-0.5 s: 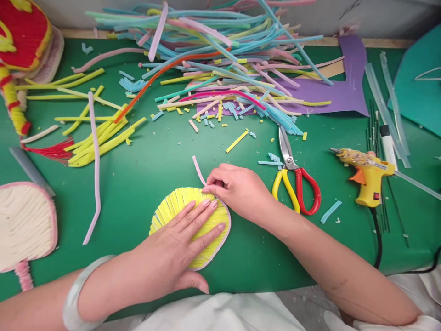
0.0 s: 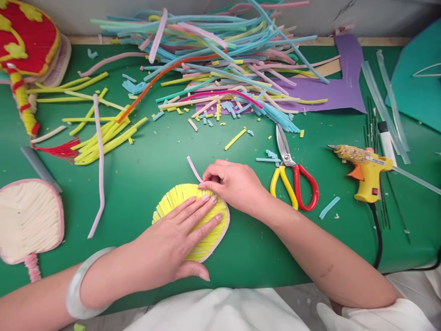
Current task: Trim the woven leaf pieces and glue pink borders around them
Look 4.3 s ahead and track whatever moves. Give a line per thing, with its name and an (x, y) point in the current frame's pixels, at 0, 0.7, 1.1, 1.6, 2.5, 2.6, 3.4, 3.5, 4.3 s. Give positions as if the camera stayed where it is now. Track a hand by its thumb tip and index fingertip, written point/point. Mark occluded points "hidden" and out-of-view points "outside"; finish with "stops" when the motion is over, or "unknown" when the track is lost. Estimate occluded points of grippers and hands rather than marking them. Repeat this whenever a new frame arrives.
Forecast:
left hand: (209, 283)/(224, 215) (202, 231)/(219, 206) (176, 225)/(219, 204) (174, 224)/(218, 199) (180, 223)/(216, 202) (183, 223)/(217, 205) (183, 225)/(221, 212) (182, 225)/(222, 213) (195, 218)/(220, 203)

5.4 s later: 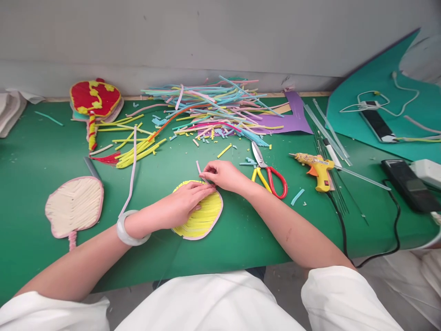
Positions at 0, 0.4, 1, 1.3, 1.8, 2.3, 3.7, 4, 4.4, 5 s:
right hand: (200, 175)/(204, 178) (238, 205)/(234, 188) (224, 224)/(225, 206) (225, 228)/(227, 209) (231, 213)/(224, 200) (230, 208)/(221, 193) (224, 238)/(205, 229) (221, 240)/(201, 233) (219, 241)/(199, 233) (245, 221)/(238, 208)

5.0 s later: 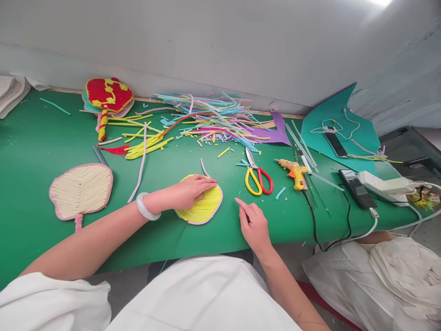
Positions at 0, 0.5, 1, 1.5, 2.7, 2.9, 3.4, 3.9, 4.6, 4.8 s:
pink pipe cleaner border: (222, 194) (222, 194) (223, 195) (223, 195) (222, 194) (222, 195) (222, 195) (222, 194) (211, 178) (211, 179)
right hand: (242, 209)/(235, 200) (241, 209)/(234, 200) (232, 211)/(218, 201) (232, 211)/(218, 201) (245, 205)/(240, 193) (215, 224)/(212, 205) (198, 236)/(202, 206) (199, 230)/(207, 200) (198, 216)/(214, 188) (198, 215)/(213, 188)

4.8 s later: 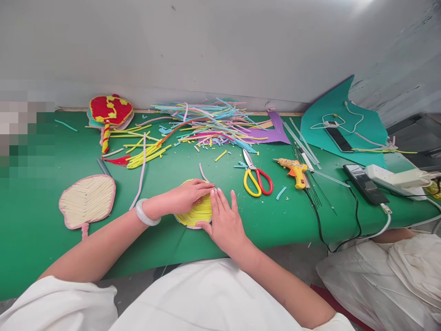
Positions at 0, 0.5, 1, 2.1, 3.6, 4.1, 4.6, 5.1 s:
yellow woven leaf: (196, 204) (198, 203) (197, 203) (204, 201) (208, 200) stops
pink pipe cleaner border: (209, 183) (220, 197) (220, 200) (224, 213) (224, 218) stops
yellow hot glue gun: (296, 168) (296, 168) (296, 168) (296, 168) hidden (276, 186) (252, 182) (251, 184)
left hand: (201, 197)/(215, 193) (203, 197)/(216, 191) (201, 196)/(217, 192) (211, 189)/(230, 190) (207, 186)/(208, 180) (218, 212)/(221, 186) stops
right hand: (197, 219)/(211, 192) (194, 235)/(204, 207) (196, 233)/(187, 231) (176, 220)/(176, 224) unknown

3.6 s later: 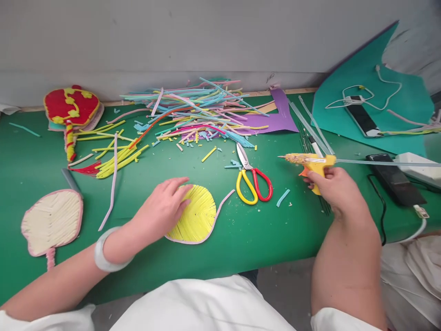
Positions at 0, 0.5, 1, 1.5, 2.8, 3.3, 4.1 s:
yellow hot glue gun: hidden (273, 198) (243, 193) (242, 194) (249, 205) (252, 209) (253, 214)
left hand: (188, 198)/(191, 188) (202, 228)/(205, 196) stops

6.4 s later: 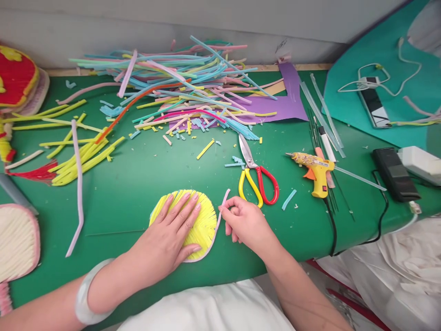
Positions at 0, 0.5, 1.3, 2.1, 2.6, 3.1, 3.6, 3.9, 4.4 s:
right hand: (218, 209)/(222, 214) (223, 199)/(225, 199) (220, 193)/(218, 195) (220, 193)/(216, 196) (217, 193)/(214, 197) stops

